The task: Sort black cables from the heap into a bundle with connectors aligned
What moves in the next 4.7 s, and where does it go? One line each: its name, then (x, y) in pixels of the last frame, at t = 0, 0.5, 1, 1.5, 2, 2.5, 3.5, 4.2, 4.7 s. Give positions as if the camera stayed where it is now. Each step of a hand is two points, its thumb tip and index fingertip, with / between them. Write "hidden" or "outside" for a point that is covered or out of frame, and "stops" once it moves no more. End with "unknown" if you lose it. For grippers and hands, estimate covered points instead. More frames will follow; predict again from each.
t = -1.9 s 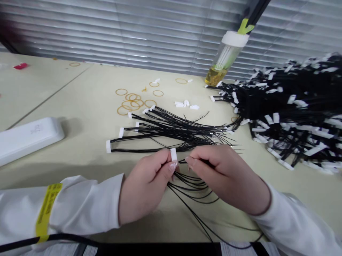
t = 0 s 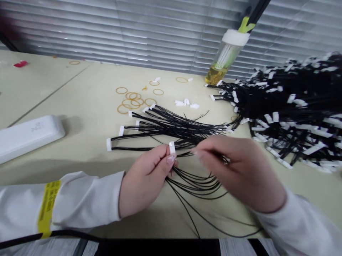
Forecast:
black cable harness with white connectors: (202, 186) (220, 152) (197, 137) (198, 175) (190, 178) (187, 187) (189, 165) (185, 177) (187, 178)
left hand: (173, 155)/(174, 168) (162, 142)/(167, 154) (155, 136)/(159, 147) (165, 145)/(167, 157) (169, 150)/(168, 164) (172, 154)/(170, 166) (163, 142)/(164, 153) (168, 151)/(168, 165) (168, 153)/(168, 166)
right hand: (204, 151)/(204, 159) (187, 189)/(185, 188) unknown

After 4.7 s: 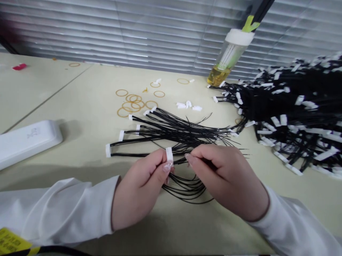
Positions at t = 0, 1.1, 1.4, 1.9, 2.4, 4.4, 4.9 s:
black cable harness with white connectors: (191, 190) (297, 167) hidden hidden hidden hidden hidden
black cable harness with loose wire ends: (147, 155) (147, 155) (147, 155) (147, 155) (162, 162) hidden (271, 243)
left hand: (170, 162)/(170, 175) (164, 206)/(175, 193) (162, 216)/(176, 204) (165, 188)/(172, 187) (116, 159)/(114, 158) unknown
right hand: (190, 160)/(200, 175) (340, 115)/(296, 123) unknown

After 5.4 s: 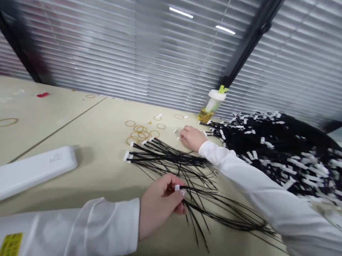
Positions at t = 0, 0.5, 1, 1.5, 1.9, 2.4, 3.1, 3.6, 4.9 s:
black cable harness with loose wire ends: (224, 213) (234, 219) (229, 220) (230, 219) (225, 216) (217, 215) (213, 218) (237, 212) (234, 210)
small white connector housing: hidden (182, 138) (190, 184) (191, 194) (184, 191) (187, 215) (188, 217) (184, 200) (180, 185)
left hand: (184, 190)/(184, 189) (189, 194)/(187, 191) (190, 196)/(183, 198) (191, 203)/(182, 203) (191, 203)/(184, 204) (194, 217)/(188, 225) (195, 217)/(190, 225) (194, 208)/(185, 211) (191, 195)/(182, 201)
right hand: (179, 140)/(180, 136) (182, 141)/(181, 141) (189, 188)/(184, 179) (193, 191)/(190, 198) (186, 191)/(183, 191) (195, 211)/(199, 217) (197, 212)/(203, 224) (207, 177)/(208, 182) (208, 182)/(211, 189)

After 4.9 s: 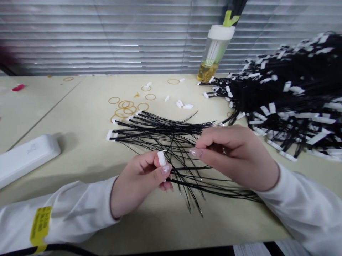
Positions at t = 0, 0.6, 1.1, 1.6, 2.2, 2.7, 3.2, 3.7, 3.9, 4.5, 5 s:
black cable harness with loose wire ends: (216, 189) (213, 193) (212, 204) (215, 194) (213, 198) (214, 197) (215, 199) (234, 198) (232, 198) (218, 198) (214, 198)
small white connector housing: (162, 159) (163, 162) (165, 169) (160, 157) (162, 161) (161, 154) (162, 156) (165, 158) (166, 159) (168, 162) (167, 163)
left hand: (173, 169)/(166, 175) (176, 169)/(167, 178) (180, 176)/(168, 187) (171, 166)/(166, 174) (175, 168)/(168, 177) (173, 162)/(166, 171) (176, 165)/(167, 171) (177, 166)/(167, 175) (178, 167)/(167, 176) (180, 171)/(168, 179) (180, 170)/(168, 179)
right hand: (194, 151)/(199, 159) (190, 150)/(186, 155) (182, 151)/(177, 156) (186, 169)/(188, 172) (184, 165)/(187, 173) (185, 162)/(190, 167) (185, 160)/(192, 166) (267, 103)/(263, 81) (267, 93)/(264, 76) (189, 154)/(194, 166) (193, 156)/(209, 171)

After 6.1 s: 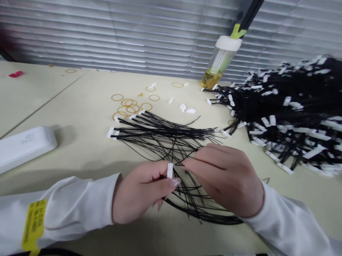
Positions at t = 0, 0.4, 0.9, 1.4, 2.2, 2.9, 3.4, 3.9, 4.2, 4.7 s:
black cable harness with loose wire ends: (211, 215) (211, 217) (212, 218) (211, 217) (210, 221) (231, 207) (224, 204) (222, 202) (223, 206) (231, 195)
small white connector housing: (170, 171) (170, 171) (170, 172) (171, 172) (171, 175) (161, 158) (161, 156) (162, 153) stops
left hand: (178, 181)/(167, 192) (180, 181)/(167, 191) (180, 182)/(166, 193) (181, 182)/(167, 192) (182, 185)/(167, 196) (175, 165)/(167, 173) (173, 166)/(170, 172) (173, 163)/(173, 168) (174, 163)/(171, 169) (176, 156)/(168, 168)

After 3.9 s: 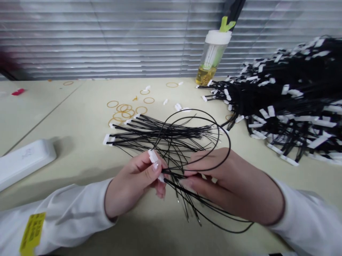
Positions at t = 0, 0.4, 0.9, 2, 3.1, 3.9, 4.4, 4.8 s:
black cable harness with loose wire ends: (215, 203) (218, 207) (217, 196) (207, 217) (216, 210) (215, 198) (208, 201) (206, 201)
small white connector housing: (153, 156) (154, 156) (154, 154) (161, 166) (159, 157) (159, 158) (161, 162) (161, 163)
left hand: (164, 166)/(165, 171) (165, 165)/(164, 171) (167, 159)/(162, 170) (172, 173)/(163, 186) (170, 164)/(162, 174) (170, 164)/(163, 175) (172, 169)/(164, 180) (171, 170)/(163, 182)
right hand: (184, 180)/(196, 187) (193, 158)/(193, 165) (268, 131)/(267, 83) (185, 158)/(180, 163) (202, 160)/(216, 171) (296, 104)/(283, 81) (193, 153)/(201, 165) (195, 156)/(208, 172)

